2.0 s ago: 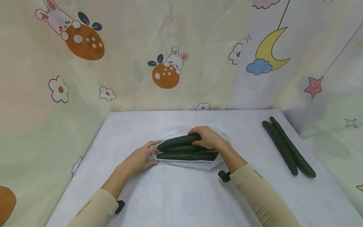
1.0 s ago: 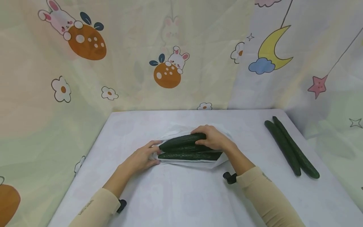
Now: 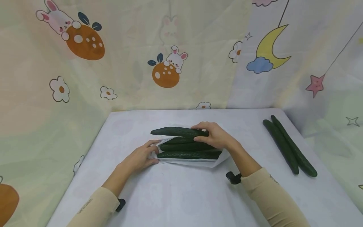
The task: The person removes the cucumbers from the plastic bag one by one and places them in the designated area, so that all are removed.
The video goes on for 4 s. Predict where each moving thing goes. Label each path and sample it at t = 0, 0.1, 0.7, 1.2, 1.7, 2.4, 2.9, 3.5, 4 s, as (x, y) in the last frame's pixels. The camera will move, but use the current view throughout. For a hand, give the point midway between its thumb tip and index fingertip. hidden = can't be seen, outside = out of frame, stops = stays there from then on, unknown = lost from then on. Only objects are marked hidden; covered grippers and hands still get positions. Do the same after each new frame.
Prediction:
dark green cucumber: (186, 133) (186, 131) (183, 125) (183, 117) (188, 118) (201, 119) (212, 121) (228, 123) (240, 127)
right hand: (194, 135) (194, 134) (190, 128) (191, 121) (192, 120) (204, 119) (214, 121) (229, 122) (242, 124)

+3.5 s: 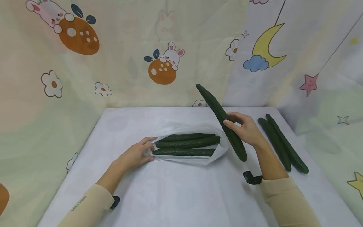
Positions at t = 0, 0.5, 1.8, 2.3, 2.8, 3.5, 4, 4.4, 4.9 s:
dark green cucumber: (224, 120) (235, 125) (264, 140) (263, 141) (263, 142) stops
right hand: (225, 120) (238, 122) (267, 135) (267, 135) (266, 136) (262, 128) (249, 124) (237, 120) (216, 119)

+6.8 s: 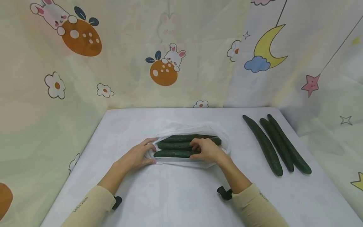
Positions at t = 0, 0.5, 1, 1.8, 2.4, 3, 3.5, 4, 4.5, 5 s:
curved dark green cucumber: (186, 154) (187, 156) (188, 158) (183, 156) (184, 153) (186, 141) (188, 127) (199, 118) (211, 119) (229, 124)
right hand: (191, 153) (190, 157) (188, 159) (184, 157) (184, 154) (187, 143) (189, 128) (198, 111) (210, 110) (229, 115)

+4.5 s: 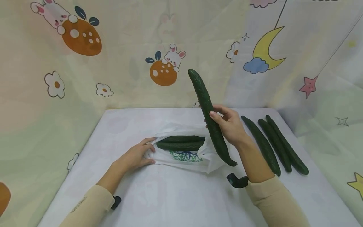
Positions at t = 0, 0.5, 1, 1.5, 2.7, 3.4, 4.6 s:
curved dark green cucumber: (210, 119) (228, 124) (242, 132) (250, 137) (250, 143) (248, 142) (250, 144)
right hand: (209, 111) (228, 116) (243, 123) (251, 127) (250, 132) (249, 132) (232, 123)

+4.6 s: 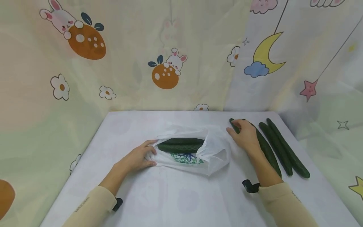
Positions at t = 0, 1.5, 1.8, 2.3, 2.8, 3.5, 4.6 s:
dark green cucumber: (188, 149) (188, 149) (188, 149) (174, 147) (187, 149) (188, 152) (186, 152)
right hand: (233, 126) (181, 132) (172, 138) (171, 145) (184, 146) (185, 153) (182, 153)

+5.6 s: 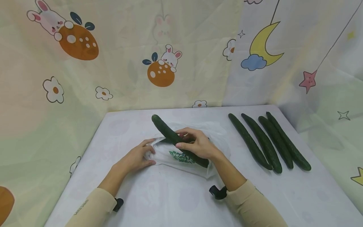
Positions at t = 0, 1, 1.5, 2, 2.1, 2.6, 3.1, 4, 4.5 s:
dark green cucumber: (179, 142) (185, 133) (192, 123) (203, 123) (205, 125) (217, 128) (230, 133) (236, 139) (241, 142)
right hand: (177, 141) (183, 126) (192, 113) (203, 109) (204, 110) (216, 114) (230, 118) (236, 123) (240, 126)

